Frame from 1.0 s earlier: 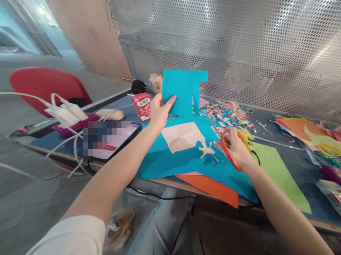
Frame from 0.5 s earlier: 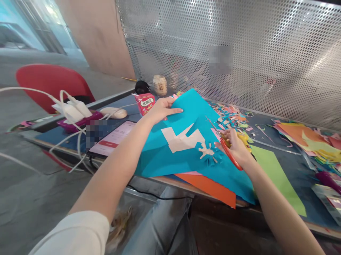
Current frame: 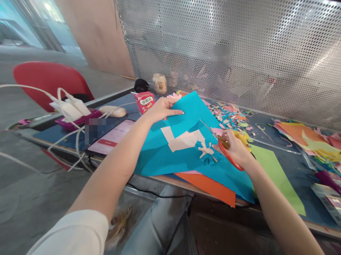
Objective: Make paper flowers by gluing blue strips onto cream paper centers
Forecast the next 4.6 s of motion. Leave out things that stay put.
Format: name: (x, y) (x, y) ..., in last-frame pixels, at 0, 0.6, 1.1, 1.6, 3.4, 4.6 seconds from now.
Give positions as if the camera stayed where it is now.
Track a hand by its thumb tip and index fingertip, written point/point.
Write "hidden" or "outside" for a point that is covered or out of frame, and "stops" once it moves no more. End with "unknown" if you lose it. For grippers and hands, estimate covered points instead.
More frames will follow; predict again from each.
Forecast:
red and yellow scissors: (222, 142) (222, 143) (222, 142) (230, 133) (234, 134) (229, 135)
notched blue paper sheet: (192, 111) (193, 113) (193, 112) (205, 114) (167, 124) (167, 124)
left hand: (185, 113)/(186, 107) (185, 114)/(186, 109) (186, 113)/(186, 108) (195, 115)/(192, 116) (192, 110)/(191, 104) (212, 139)/(211, 140)
right hand: (212, 145)/(220, 138) (212, 146)/(221, 140) (214, 146)/(222, 139) (221, 135)/(235, 129) (221, 134)/(236, 126) (217, 137)/(230, 127)

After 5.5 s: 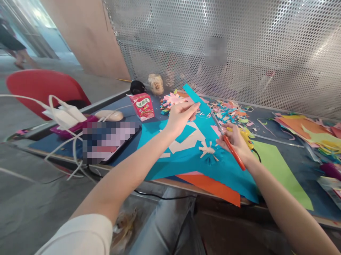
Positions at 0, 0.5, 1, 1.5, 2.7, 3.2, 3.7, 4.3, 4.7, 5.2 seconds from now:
blue paper strip: (196, 99) (201, 105) (202, 105) (201, 105) (199, 103) (201, 104) (203, 106) (203, 108) (205, 110) (208, 114)
left hand: (202, 102)/(198, 112) (206, 109)/(202, 118) (205, 110)/(203, 118) (207, 109)/(203, 117) (204, 109)/(201, 118) (206, 110)/(202, 119) (207, 112)/(204, 121) (208, 114)/(205, 122) (208, 116)/(205, 124) (212, 120)/(207, 130)

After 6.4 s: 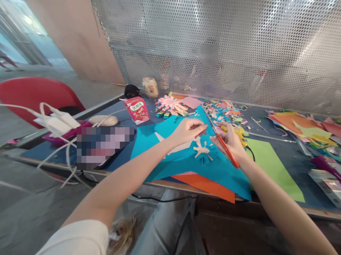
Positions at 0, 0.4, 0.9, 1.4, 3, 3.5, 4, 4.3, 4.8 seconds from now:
red and yellow scissors: (219, 137) (219, 137) (229, 127) (237, 119) (210, 131) (203, 131) (195, 130) (189, 130) (189, 130)
blue paper strip: (205, 120) (207, 122) (195, 115) (194, 116) (175, 111) (174, 109) (177, 112) (185, 119) (194, 114)
left hand: (208, 125)/(203, 134) (211, 129)/(204, 136) (197, 120)/(194, 127) (195, 121)/(191, 125) (174, 115)/(174, 118) (170, 115)/(171, 115) (173, 117)/(173, 117) (180, 123)/(180, 123) (197, 122)/(192, 125)

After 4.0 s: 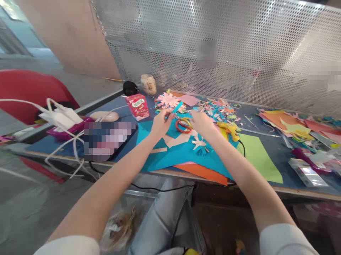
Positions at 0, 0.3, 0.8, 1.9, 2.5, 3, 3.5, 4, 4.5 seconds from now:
blue paper strip: (176, 109) (184, 116) (192, 112) (186, 110) (186, 110) (188, 110) (187, 110) (184, 108) (182, 108)
yellow hot glue gun: (229, 128) (226, 127) (230, 125) (216, 118) (217, 117) (219, 118) (218, 125) stops
blue and cream paper flower: (200, 145) (200, 145) (200, 145) (200, 145) (200, 145) (200, 145) (200, 145) (200, 145) (213, 128)
left hand: (173, 114)/(173, 114) (180, 119)/(180, 119) (195, 118)/(191, 121) (190, 116)/(187, 119) (190, 116)/(187, 118) (193, 115)/(188, 118) (194, 116)/(189, 119) (192, 114)/(186, 118) (189, 111)/(184, 116)

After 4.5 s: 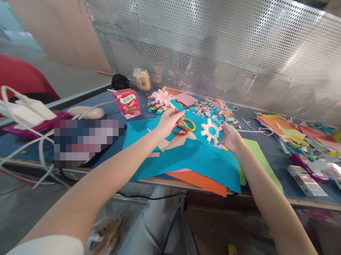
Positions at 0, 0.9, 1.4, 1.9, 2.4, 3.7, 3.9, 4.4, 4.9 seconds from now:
blue paper strip: (178, 107) (190, 114) (193, 117) (186, 123) (195, 126) (190, 158) (188, 155) (192, 122) hidden
blue and cream paper flower: (212, 131) (206, 135) (206, 134) (205, 134) (205, 135) (210, 136) (210, 136) (203, 135) (208, 132)
left hand: (187, 111)/(180, 116) (199, 120)/(190, 125) (200, 124)/(192, 128) (203, 126)/(201, 127) (205, 132)/(202, 127) (201, 141)/(207, 136) (200, 141)/(208, 136) (201, 131)/(199, 126) (194, 115)/(194, 125)
right hand: (220, 119)/(220, 126) (211, 134)/(214, 131) (212, 134)/(215, 129) (211, 134)/(215, 130) (210, 135)/(215, 131) (212, 140)/(212, 140) (212, 139)/(212, 139) (206, 136)/(212, 128) (211, 131)/(216, 128)

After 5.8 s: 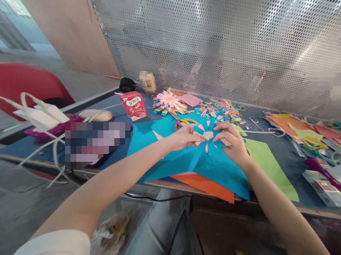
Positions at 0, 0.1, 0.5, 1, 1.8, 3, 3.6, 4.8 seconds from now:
yellow hot glue gun: (228, 142) (228, 142) (226, 136) (226, 131) (220, 120) (220, 120) (232, 127) (232, 133)
blue and cream paper flower: (209, 137) (208, 137) (206, 136) (200, 126) (196, 124) (195, 123) (195, 122) (202, 118)
left hand: (208, 140)/(199, 135) (208, 141)/(199, 136) (206, 130)/(200, 129) (197, 123)/(190, 125) (194, 120)/(188, 123) (193, 119)/(187, 121) (193, 119)/(188, 120) (199, 116)/(191, 122)
right hand: (219, 138)/(214, 142) (219, 139)/(213, 143) (217, 137)/(213, 132) (225, 134)/(232, 134) (221, 129)/(227, 124) (221, 129)/(225, 126) (232, 131)/(238, 129) (207, 136)/(206, 138)

